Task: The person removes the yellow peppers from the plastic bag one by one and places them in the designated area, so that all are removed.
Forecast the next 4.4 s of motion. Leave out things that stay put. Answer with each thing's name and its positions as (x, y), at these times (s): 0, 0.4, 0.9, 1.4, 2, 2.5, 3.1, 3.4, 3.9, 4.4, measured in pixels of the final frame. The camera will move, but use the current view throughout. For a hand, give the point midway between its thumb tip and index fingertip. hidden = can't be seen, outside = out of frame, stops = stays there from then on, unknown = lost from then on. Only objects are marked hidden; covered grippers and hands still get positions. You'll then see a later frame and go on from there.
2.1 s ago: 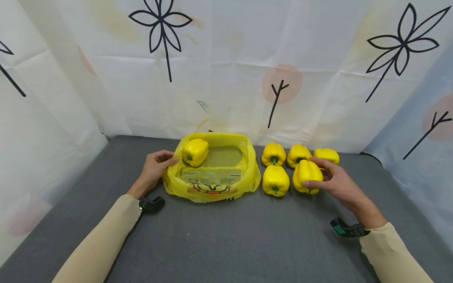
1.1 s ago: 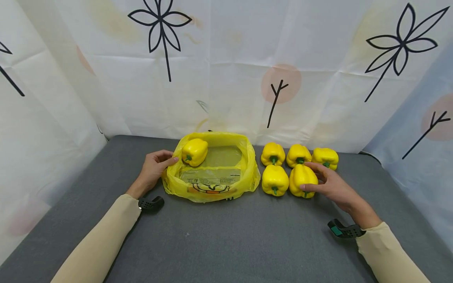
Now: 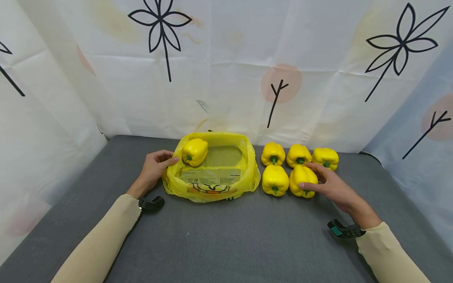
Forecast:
right hand: (303, 173) (303, 172) (307, 168) (313, 162) (309, 156) (294, 141) (274, 130) (267, 126) (247, 124) (231, 122)

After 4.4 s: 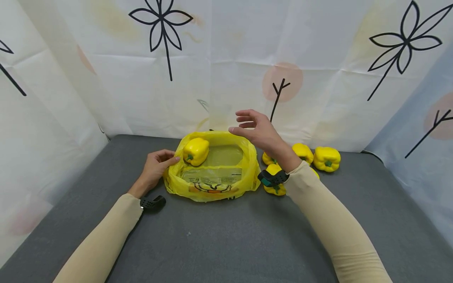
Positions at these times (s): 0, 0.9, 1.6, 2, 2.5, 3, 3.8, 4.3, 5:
yellow bell pepper: (196, 151) (196, 151) (196, 151) (196, 151) (196, 151) (196, 152) (196, 147) (198, 140) (197, 133)
right hand: (232, 122) (214, 129) (200, 139) (197, 141) (198, 143) (195, 145) (195, 142) (197, 136) (198, 128)

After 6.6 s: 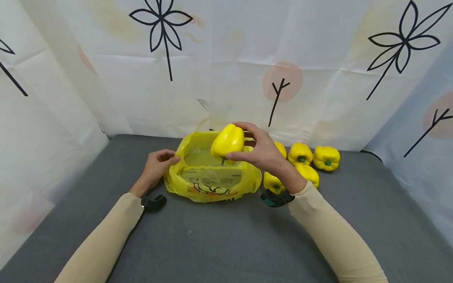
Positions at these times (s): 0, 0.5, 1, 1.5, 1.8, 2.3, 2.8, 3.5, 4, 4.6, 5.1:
yellow bell pepper: (228, 142) (241, 146) (257, 147) (273, 149) (282, 149) (300, 148) (322, 150) (340, 164) (342, 174) (335, 182) (333, 182)
right hand: (229, 139) (243, 141) (260, 143) (276, 145) (286, 145) (303, 144) (327, 144) (346, 157) (345, 168) (338, 175) (338, 175)

